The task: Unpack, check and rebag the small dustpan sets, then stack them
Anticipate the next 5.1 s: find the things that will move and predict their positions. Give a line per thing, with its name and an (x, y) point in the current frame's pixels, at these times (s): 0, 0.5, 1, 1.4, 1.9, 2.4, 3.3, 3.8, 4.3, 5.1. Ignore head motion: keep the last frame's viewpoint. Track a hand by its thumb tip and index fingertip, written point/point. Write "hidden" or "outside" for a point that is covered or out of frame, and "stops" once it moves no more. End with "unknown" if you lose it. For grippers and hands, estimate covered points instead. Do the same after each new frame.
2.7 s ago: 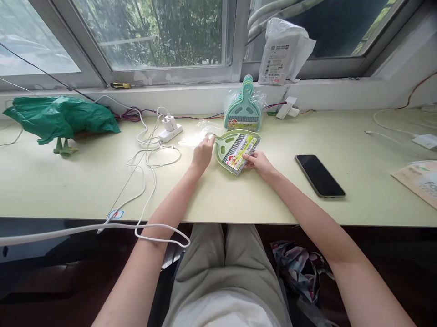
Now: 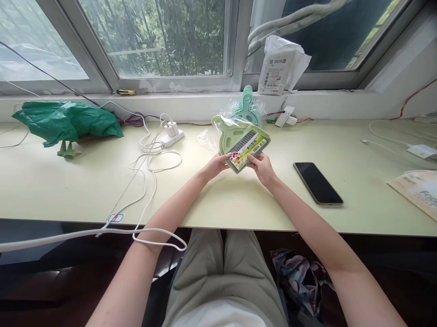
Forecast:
clear plastic bag: (224, 132) (226, 130) (226, 129) (227, 130) (232, 126) (231, 130) (232, 133) (233, 134) (237, 132) (242, 133)
left hand: (232, 153)/(237, 153) (240, 163)/(238, 153) (231, 149)/(240, 150) (238, 156)/(244, 157) (226, 146)/(205, 134) (234, 159)/(236, 154) (235, 162)/(236, 165) (232, 162)/(239, 156) (238, 161)/(243, 151) (237, 150)/(239, 146)

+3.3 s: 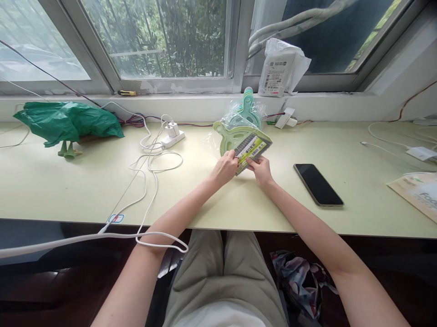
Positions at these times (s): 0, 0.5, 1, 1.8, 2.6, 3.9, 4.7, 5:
light green dustpan: (244, 145) (243, 145) (247, 142) (247, 140) (244, 141) (236, 140) (241, 145) (242, 145)
clear plastic bag: (233, 134) (233, 135) (238, 133) (243, 134) (241, 137) (232, 136) (236, 143) (237, 143)
left hand: (236, 163)/(236, 166) (233, 163)/(239, 157) (239, 162)/(244, 152) (237, 151)/(239, 147) (238, 158)/(235, 151) (231, 155)/(228, 149) (234, 159)/(230, 152) (234, 159)/(231, 151)
right hand: (245, 157)/(247, 155) (245, 157)/(248, 155) (249, 155)/(250, 153) (250, 154)/(251, 151) (258, 148)/(256, 149) (260, 148)/(263, 142) (260, 148)/(260, 148) (270, 144)/(269, 145)

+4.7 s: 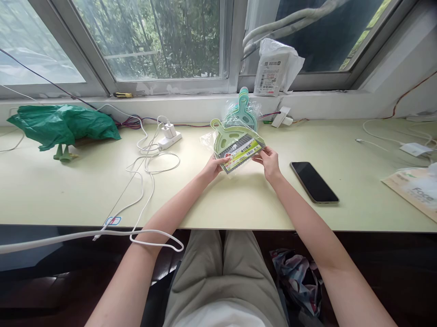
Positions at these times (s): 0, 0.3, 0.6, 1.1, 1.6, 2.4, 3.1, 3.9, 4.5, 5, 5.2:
colorful paper label: (242, 154) (243, 154) (237, 150) (237, 151) (239, 152) (243, 150) (245, 149) (234, 149) (232, 156) (236, 157) (238, 156)
left hand: (230, 159)/(227, 152) (230, 159)/(228, 151) (227, 156)/(221, 146) (227, 156)/(222, 147) (229, 157)/(225, 149) (238, 163)/(239, 157) (236, 159)/(236, 150) (221, 155)/(222, 147) (218, 158)/(223, 155) (223, 162)/(229, 158) (225, 163)/(230, 157)
right hand: (256, 147)/(257, 147) (266, 143)/(265, 144) (279, 139)/(272, 142) (255, 145)/(249, 152) (245, 154)/(247, 146) (245, 155)/(247, 152) (247, 154)/(249, 151) (254, 147)/(247, 152) (251, 153)/(247, 153) (252, 151)/(250, 152) (253, 151)/(253, 150)

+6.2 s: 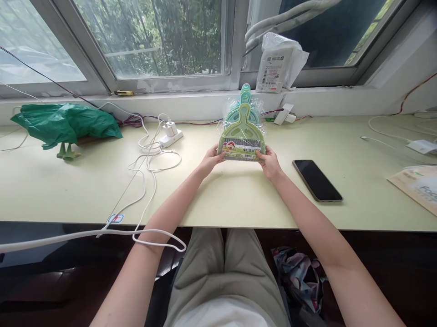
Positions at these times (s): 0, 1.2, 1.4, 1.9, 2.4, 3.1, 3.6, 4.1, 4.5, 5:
light green dustpan: (242, 139) (236, 144) (236, 145) (238, 139) (243, 124) stops
small green brush with gray bristles: (242, 138) (236, 144) (236, 144) (238, 138) (243, 123) stops
colorful paper label: (241, 150) (235, 156) (235, 156) (237, 146) (242, 132) stops
clear plastic bag: (242, 135) (236, 141) (236, 141) (238, 136) (243, 120) (240, 120) (241, 120) stops
left hand: (228, 154)/(228, 145) (221, 153)/(221, 154) (221, 153)/(220, 153) (212, 147)/(212, 146) (203, 148)/(207, 149) (206, 151)/(211, 152) (208, 153)/(213, 154) stops
right hand: (255, 151)/(258, 146) (247, 157)/(248, 150) (248, 156)/(248, 154) (251, 145)/(251, 147) (254, 132)/(260, 128) (252, 131)/(255, 134) (253, 132)/(254, 136) (257, 131)/(258, 133) (272, 138)/(269, 135) (266, 136)/(263, 135)

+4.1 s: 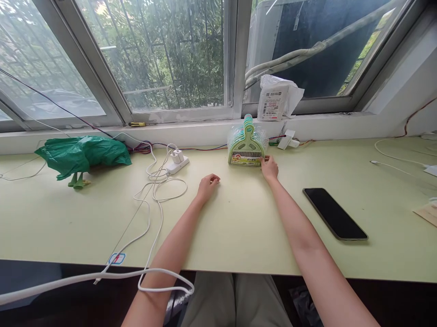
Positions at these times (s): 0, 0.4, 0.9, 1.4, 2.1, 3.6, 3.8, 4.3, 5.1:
light green dustpan: (247, 151) (247, 152) (247, 152) (246, 154) (228, 176) (233, 176) (243, 170) (239, 171) (233, 184)
small green brush with gray bristles: (247, 150) (247, 151) (247, 151) (246, 153) (227, 174) (231, 173) (242, 167) (238, 168) (232, 181)
colorful paper label: (246, 159) (246, 159) (246, 159) (246, 161) (231, 186) (240, 180) (249, 175) (245, 176) (300, 176)
clear plastic bag: (247, 147) (247, 149) (247, 149) (246, 150) (227, 173) (215, 163) (173, 159) (174, 180) (174, 180)
left hand: (216, 180)/(220, 181) (217, 180)/(221, 182) (218, 181)/(222, 182) (218, 181)/(222, 182) (217, 176)/(217, 171) (202, 167)/(206, 170) (168, 174)/(170, 169) (202, 166)/(201, 162) (219, 174)/(223, 176)
right hand: (263, 157)/(264, 159) (279, 163)/(275, 160) (273, 161)/(270, 160) (263, 164)/(263, 162) (248, 176)/(244, 170) (245, 169)/(246, 170) (255, 166)/(256, 168) (251, 167)/(252, 169) (303, 174)/(294, 168)

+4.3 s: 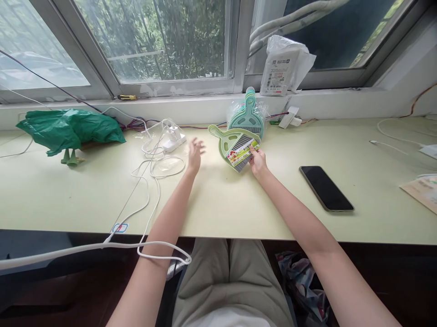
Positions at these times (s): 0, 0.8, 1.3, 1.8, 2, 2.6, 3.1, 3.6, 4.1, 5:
light green dustpan: (237, 149) (230, 161) (229, 165) (230, 173) (229, 168) (224, 168) (224, 169) (224, 169) (227, 165) (245, 168)
small green brush with gray bristles: (236, 146) (229, 160) (228, 162) (230, 165) (254, 149) (259, 166) (259, 165) (262, 165) (261, 164) (243, 166)
colorful paper label: (242, 153) (297, 154) (308, 154) stops
left hand: (199, 142)/(198, 138) (217, 152)/(221, 154) (221, 152)/(225, 157) (222, 153)/(227, 157) (220, 153)/(224, 157) (208, 157)/(212, 156) (201, 153)/(206, 154) (208, 156)/(205, 153) (211, 161)/(209, 167) (224, 167)/(229, 165)
right hand: (249, 144)/(250, 147) (301, 152)/(292, 147) (235, 154)/(234, 157) (236, 155)/(233, 161) (250, 140)/(242, 145) (263, 155)/(261, 157) (264, 149)/(265, 153) (257, 158)/(264, 157) (255, 157)/(258, 156) (233, 167)/(234, 165)

